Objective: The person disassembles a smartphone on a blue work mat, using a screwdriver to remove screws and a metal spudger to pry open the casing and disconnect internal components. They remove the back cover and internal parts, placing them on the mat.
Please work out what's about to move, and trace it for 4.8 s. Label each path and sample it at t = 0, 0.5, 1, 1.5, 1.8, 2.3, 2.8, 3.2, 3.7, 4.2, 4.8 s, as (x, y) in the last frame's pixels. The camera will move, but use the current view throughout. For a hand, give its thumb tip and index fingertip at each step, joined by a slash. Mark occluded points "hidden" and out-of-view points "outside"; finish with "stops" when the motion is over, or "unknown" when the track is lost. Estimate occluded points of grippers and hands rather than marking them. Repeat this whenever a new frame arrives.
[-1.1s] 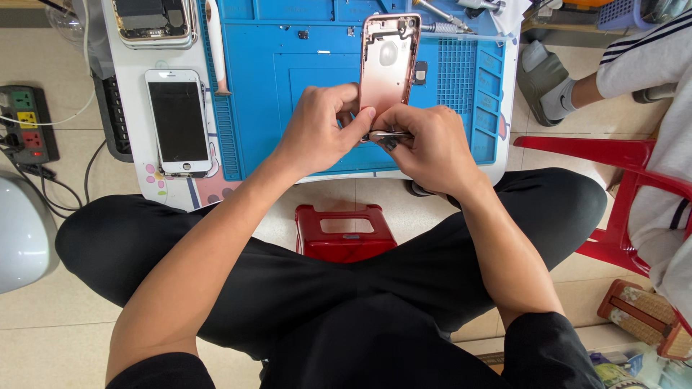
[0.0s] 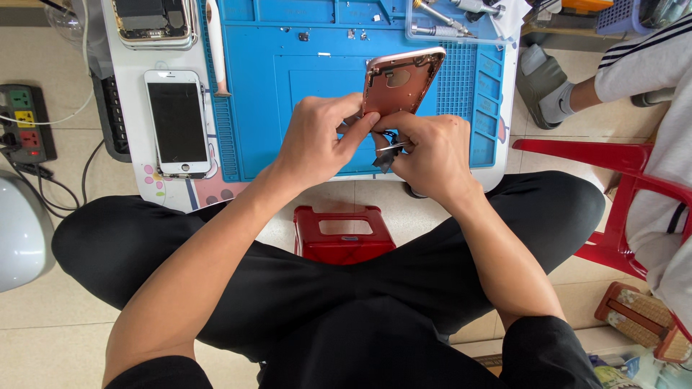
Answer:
rose gold phone back housing: (398, 89) (395, 85) (391, 74) (384, 65) (383, 66) (379, 65) (361, 54) (353, 55) (342, 37) outside outside
black flex cable assembly: (387, 155) (391, 154) (394, 154) (393, 147) (391, 145) (392, 140) (426, 84) (422, 77) (421, 62) (332, 63) outside
metal tweezers: (398, 146) (399, 146) (403, 144) (404, 136) (398, 136) (396, 128) (456, 77) (448, 78) (447, 58) (359, 55) (433, 60)
left hand: (368, 114)/(378, 114) (372, 105)/(379, 112) (368, 108)/(373, 118) (361, 107)/(370, 117) (359, 108)/(366, 117) (358, 106)/(365, 116) (354, 92)/(352, 100) (350, 96)/(344, 92) (335, 84)/(330, 77) (170, 27)/outside (156, 22)/outside
right hand: (379, 135)/(381, 132) (383, 132)/(384, 129) (389, 132)/(382, 131) (383, 132)/(377, 128) (381, 133)/(374, 129) (377, 128)/(374, 127) (424, 83)/(420, 99) (411, 84)/(419, 91) (422, 69)/(415, 69) (334, 55)/(337, 56) outside

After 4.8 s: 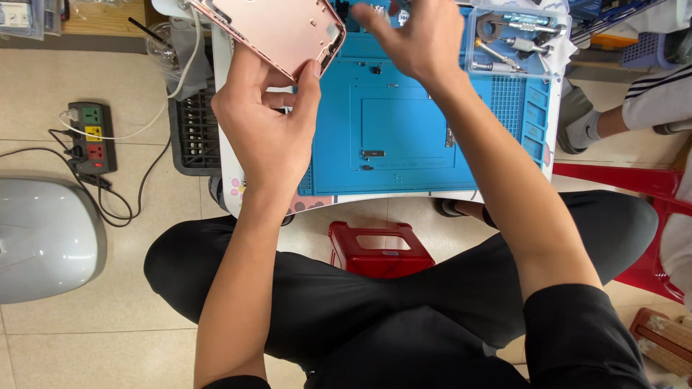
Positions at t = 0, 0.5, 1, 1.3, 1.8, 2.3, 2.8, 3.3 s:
rose gold phone back housing: (272, 24) (419, 73) (430, 92) (421, 84) (400, 114) (431, 153) (418, 151) (429, 169)
black flex cable assembly: (353, 15) (330, 32) stops
metal tweezers: (497, 93) (554, 98) (554, 123) (552, 128) (465, 131) (482, 120) (492, 108) (477, 126)
left hand: (309, 64)/(291, 44) (410, 113)/(404, 105) (424, 135)/(423, 120) (430, 130)/(422, 113) (430, 127)/(418, 108) (446, 131)/(440, 98) (411, 124)/(423, 96) (437, 131)/(443, 121)
right hand: (360, 10)/(390, 13) (548, 95)/(535, 89) (539, 124)/(539, 132) (538, 123)/(526, 115) (445, 123)/(442, 116) (456, 110)/(445, 105) (489, 113)/(481, 106) (485, 125)/(465, 125)

